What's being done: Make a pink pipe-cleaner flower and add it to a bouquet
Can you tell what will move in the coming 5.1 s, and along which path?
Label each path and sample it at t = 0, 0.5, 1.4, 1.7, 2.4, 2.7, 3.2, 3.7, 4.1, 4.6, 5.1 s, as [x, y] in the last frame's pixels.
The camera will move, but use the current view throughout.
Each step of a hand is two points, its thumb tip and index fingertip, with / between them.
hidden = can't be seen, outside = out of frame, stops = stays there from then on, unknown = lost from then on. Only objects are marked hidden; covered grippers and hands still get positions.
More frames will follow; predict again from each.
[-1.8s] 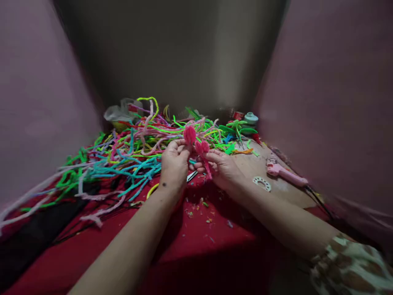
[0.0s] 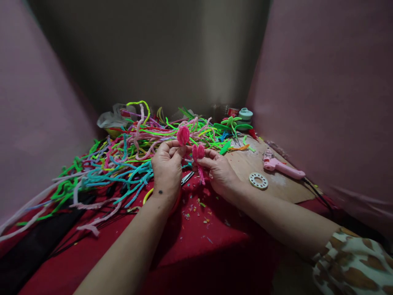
pink pipe-cleaner flower: [198, 156] [205, 153] [236, 139] [236, 139] [222, 150] [217, 151] [215, 151] [214, 156] [210, 150] [210, 148] [212, 148]
pink pipe-cleaner petal: [183, 136] [187, 138] [209, 160] [209, 158] [202, 149] [202, 147] [201, 144] [209, 147] [205, 144] [207, 145] hidden
left hand: [189, 146]/[182, 145] [192, 148]/[186, 147] [208, 171]/[205, 167] [207, 167]/[205, 164] [207, 159]/[200, 155] [206, 157]/[198, 154] [205, 154]/[195, 151] [212, 158]/[202, 154] [208, 155]/[199, 151] [207, 156]/[200, 151] [208, 158]/[202, 153]
right hand: [197, 161]/[200, 152] [201, 160]/[203, 152] [231, 144]/[235, 140] [232, 145]/[234, 141] [219, 155]/[219, 149] [221, 154]/[217, 152] [220, 151]/[215, 152] [219, 153]/[216, 154] [214, 160]/[209, 149] [215, 155]/[212, 149] [215, 155]/[212, 147]

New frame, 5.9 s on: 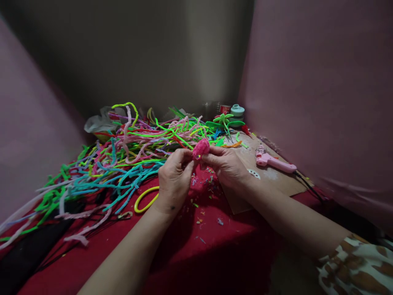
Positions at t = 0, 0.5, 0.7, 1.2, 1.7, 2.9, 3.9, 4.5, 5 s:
right hand: [202, 157]/[200, 152] [202, 157]/[199, 149] [201, 156]/[199, 148] [201, 155]/[199, 154] [204, 155]/[201, 156] [212, 149]/[211, 141] [212, 157]/[212, 151] [215, 159]/[214, 158] [215, 159]/[213, 152]

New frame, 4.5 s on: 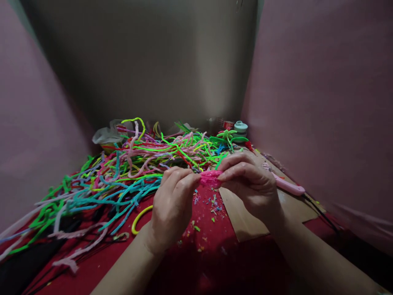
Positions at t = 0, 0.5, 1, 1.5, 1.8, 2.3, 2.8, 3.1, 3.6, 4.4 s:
pink pipe-cleaner flower: [209, 177] [209, 179] [208, 178] [203, 175] [198, 174] [202, 177] [200, 175] [198, 172] [199, 172] [201, 173]
left hand: [196, 185]/[202, 179] [196, 184]/[199, 175] [195, 182]/[200, 177] [199, 184]/[199, 182] [197, 183]/[193, 182] [201, 186]/[196, 185] [198, 183]/[195, 181] [189, 177]/[191, 178] [189, 178]/[191, 179] [192, 180]/[195, 181]
right hand: [222, 183]/[221, 183] [222, 182]/[220, 177] [221, 182]/[218, 179] [208, 169]/[208, 168] [201, 166]/[203, 165] [205, 169]/[206, 169] [207, 169]/[208, 170] [209, 168]/[211, 172] [208, 170]/[205, 157] [210, 170]/[211, 174]

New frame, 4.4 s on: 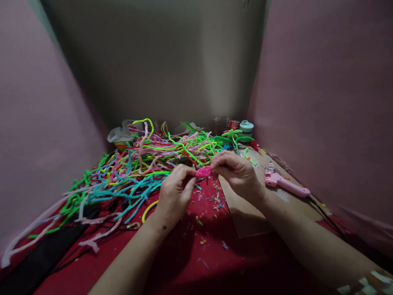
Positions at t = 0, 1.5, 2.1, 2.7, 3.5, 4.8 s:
pink pipe-cleaner flower: [204, 172] [209, 178] [211, 176] [211, 176] [208, 177] [206, 177]
left hand: [195, 178]/[198, 179] [199, 183]/[203, 182] [198, 184]/[205, 177] [198, 183]/[204, 180] [200, 182]/[205, 181] [206, 186]/[202, 181]
right hand: [213, 169]/[213, 173] [222, 178]/[216, 176] [222, 176]/[217, 178] [221, 178]/[216, 177] [219, 174]/[216, 176] [210, 179]/[212, 171]

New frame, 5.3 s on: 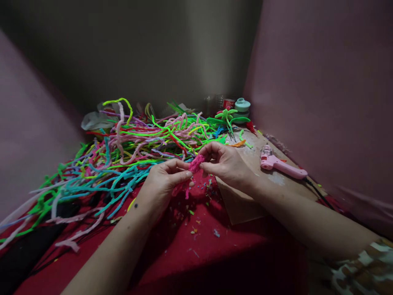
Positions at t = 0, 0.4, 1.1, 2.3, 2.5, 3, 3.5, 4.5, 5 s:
pink pipe-cleaner flower: [195, 165] [195, 162] [193, 157] [189, 161] [190, 159] [189, 162] [193, 165] [191, 165] [198, 157]
left hand: [196, 174]/[193, 170] [194, 173]/[191, 169] [195, 169]/[189, 161] [191, 172]/[185, 159] [192, 172]/[184, 159] [189, 172]/[182, 153] [187, 168]/[186, 164] [184, 170]/[183, 160] [193, 164]/[192, 164]
right hand: [200, 166]/[201, 158] [199, 166]/[198, 153] [198, 167]/[200, 140] [193, 172]/[189, 174] [196, 168]/[189, 168] [201, 167]/[193, 166] [201, 170]/[192, 169] [198, 169]/[191, 171] [197, 170]/[191, 169]

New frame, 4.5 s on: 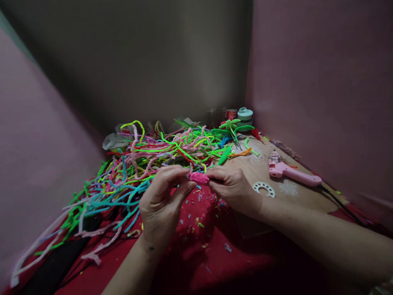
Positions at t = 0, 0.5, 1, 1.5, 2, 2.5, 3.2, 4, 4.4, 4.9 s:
pink pipe-cleaner flower: [198, 178] [204, 169] [203, 176] [202, 180] [201, 179] [215, 158] [228, 142] [220, 151] [218, 153] [217, 156]
left hand: [192, 183]/[190, 174] [200, 177]/[199, 176] [202, 183]/[198, 184] [203, 190]/[193, 170] [201, 184]/[191, 169] [181, 169]/[178, 169] [167, 177]/[166, 178] [121, 244]/[122, 248] [118, 222]/[115, 227] [148, 177]/[145, 179]
right hand: [205, 181]/[199, 183] [204, 182]/[199, 181] [200, 186]/[197, 191] [206, 181]/[195, 182] [203, 185]/[198, 190] [210, 165]/[207, 167] [224, 148]/[220, 148] [217, 160]/[214, 158] [215, 162]/[212, 159] [213, 165]/[210, 163]

